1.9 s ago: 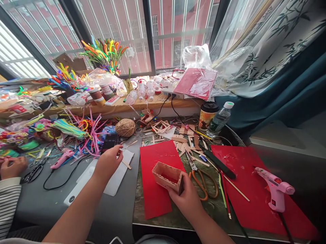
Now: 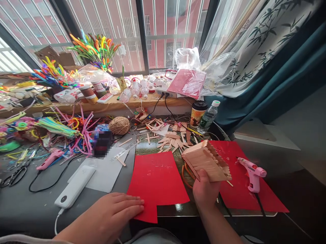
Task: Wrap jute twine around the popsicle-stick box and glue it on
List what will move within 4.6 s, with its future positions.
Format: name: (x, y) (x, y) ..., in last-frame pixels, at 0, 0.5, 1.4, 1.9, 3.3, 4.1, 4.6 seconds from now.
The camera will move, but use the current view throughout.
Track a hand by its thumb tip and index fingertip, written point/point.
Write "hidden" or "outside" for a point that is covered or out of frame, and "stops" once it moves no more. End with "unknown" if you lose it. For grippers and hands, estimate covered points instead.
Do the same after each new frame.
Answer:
popsicle-stick box: (206, 163) (198, 161) (164, 163) (156, 163) (154, 159) (154, 163) (153, 165)
notched red paper sheet: (157, 182) (161, 195) (150, 175) (154, 156) stops
left hand: (124, 217)/(146, 209) (122, 231)/(149, 219) (142, 209)/(153, 195) (151, 178)/(154, 147) (142, 152)/(150, 153) (146, 152)/(153, 156) (145, 154)/(152, 160)
right hand: (200, 168)/(212, 161) (194, 166)/(205, 159) (165, 172)/(170, 160) (160, 173)/(163, 155) (165, 159)/(161, 152) (166, 160)/(159, 158) (165, 161)/(158, 159)

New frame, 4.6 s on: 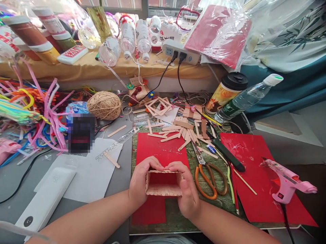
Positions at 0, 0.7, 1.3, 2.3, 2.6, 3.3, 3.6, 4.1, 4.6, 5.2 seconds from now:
popsicle-stick box: (164, 183) (167, 187) (161, 180) (169, 175) (168, 179) (175, 176) (176, 175) (181, 169) (172, 183) (188, 180)
left hand: (150, 162)/(162, 172) (151, 164)/(161, 176) (142, 151)/(149, 162) (162, 178)/(164, 162) (156, 180)/(163, 162) (159, 183)/(161, 168) (160, 187)/(160, 168) (170, 206)/(162, 162) (120, 115)/(118, 106) (138, 101)/(138, 93)
right hand: (185, 179)/(171, 172) (189, 169)/(171, 177) (163, 198)/(168, 169) (176, 180)/(168, 169) (175, 184)/(168, 171) (176, 182)/(173, 167) (177, 182)/(174, 168) (185, 174)/(179, 159) (160, 221)/(159, 203) outside

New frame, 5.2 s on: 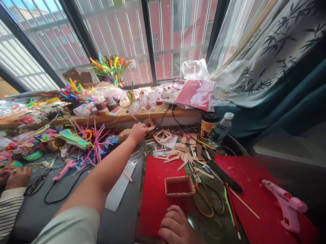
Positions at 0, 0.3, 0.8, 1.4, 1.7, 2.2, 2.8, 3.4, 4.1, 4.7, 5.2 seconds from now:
popsicle-stick box: (179, 186) (179, 186) (179, 186) (179, 186) (179, 186) (170, 174) (158, 188) (153, 185) stops
jute twine strand: hidden hidden (143, 168) (156, 217) (164, 213) (176, 207) (168, 180) (165, 192) (153, 173) (150, 173) (151, 172)
left hand: (149, 133)/(149, 128) (149, 135)/(147, 133) (141, 170)/(142, 169) (149, 216)/(155, 219) (159, 208)/(163, 202) (166, 175)/(166, 168) (150, 179)/(151, 167) (154, 192)/(160, 174) (142, 198)/(144, 186) (143, 198)/(144, 187) (143, 197)/(144, 192)
right hand: (163, 230)/(160, 235) (169, 227)/(162, 230) (169, 229)/(162, 220) (167, 220)/(160, 225) (188, 222)/(177, 227) (191, 199)/(183, 197) (171, 190)/(169, 180) (174, 187)/(170, 187) (158, 192)/(155, 193) (156, 191)/(152, 191) (155, 196)/(152, 196)

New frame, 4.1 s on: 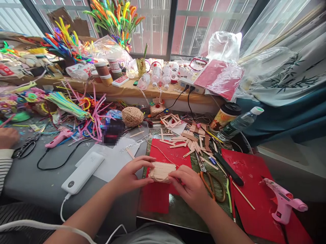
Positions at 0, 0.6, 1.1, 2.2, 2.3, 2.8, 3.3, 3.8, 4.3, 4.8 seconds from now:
popsicle-stick box: (162, 172) (162, 173) (162, 172) (163, 171) (163, 171) (164, 170) (158, 169) (158, 182) (164, 186) (166, 184)
jute twine strand: (166, 157) (162, 157) (162, 156) (171, 161) (173, 161) (175, 164) (176, 174) (172, 164) (169, 159) (170, 158)
left hand: (151, 180)/(154, 169) (153, 180)/(155, 170) (153, 180)/(155, 175) (152, 173)/(156, 159) (152, 173)/(156, 160) (153, 173)/(156, 160) (155, 169)/(154, 153) (169, 167)/(168, 158) (158, 186)/(167, 168) (161, 187)/(170, 166)
right hand: (171, 178)/(168, 178) (168, 176)/(165, 177) (167, 180)/(164, 180) (179, 179)/(174, 179) (180, 179)/(176, 179) (181, 179)/(179, 180) (184, 177)/(183, 176) (172, 184)/(169, 182) (172, 175)/(169, 176) (174, 173)/(174, 166)

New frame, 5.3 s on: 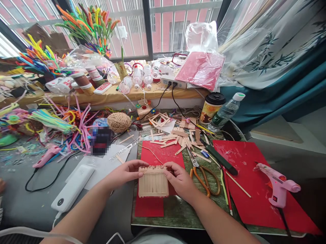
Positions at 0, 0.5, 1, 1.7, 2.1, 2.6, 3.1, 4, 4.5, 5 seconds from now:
popsicle-stick box: (153, 182) (151, 176) (153, 177) (148, 184) (147, 182) (149, 192) (152, 191) (151, 188) (150, 183) (150, 182)
jute twine strand: (156, 159) (152, 157) (159, 156) (160, 164) (159, 173) (155, 180) (157, 178) (156, 172) (153, 166) (155, 166)
left hand: (145, 173)/(149, 166) (141, 161)/(144, 156) (140, 159)/(147, 153) (138, 166)/(150, 158) (142, 180)/(151, 159) (150, 173)/(150, 164) (155, 188)/(154, 164) (152, 166)/(153, 166) (150, 164)/(152, 164) (154, 163)/(155, 164)
right hand: (164, 171)/(162, 170) (167, 169)/(164, 163) (171, 169)/(168, 164) (165, 193)/(164, 187) (162, 185)/(160, 176) (160, 201)/(159, 165) (157, 188)/(155, 173) (160, 178)/(155, 169) (159, 177)/(149, 170) (160, 179)/(150, 168)

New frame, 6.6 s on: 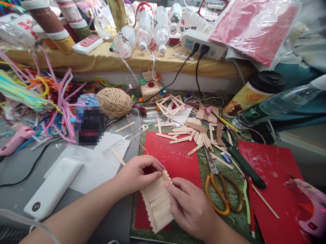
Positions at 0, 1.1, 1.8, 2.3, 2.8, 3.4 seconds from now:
popsicle-stick box: (158, 202) (165, 208) (163, 206) (179, 201) stops
jute twine strand: (164, 176) (163, 185) (161, 168) (161, 170) (161, 167) (158, 167)
pink hot glue gun: (313, 205) (313, 205) (313, 205) outside outside (210, 225)
left hand: (161, 173)/(162, 173) (155, 185)/(159, 180) (154, 197)/(151, 191) (155, 220)/(162, 200) (157, 202)/(159, 201) (157, 209)/(162, 200)
right hand: (174, 196)/(163, 184) (172, 193)/(167, 189) (224, 160)/(224, 148) unknown

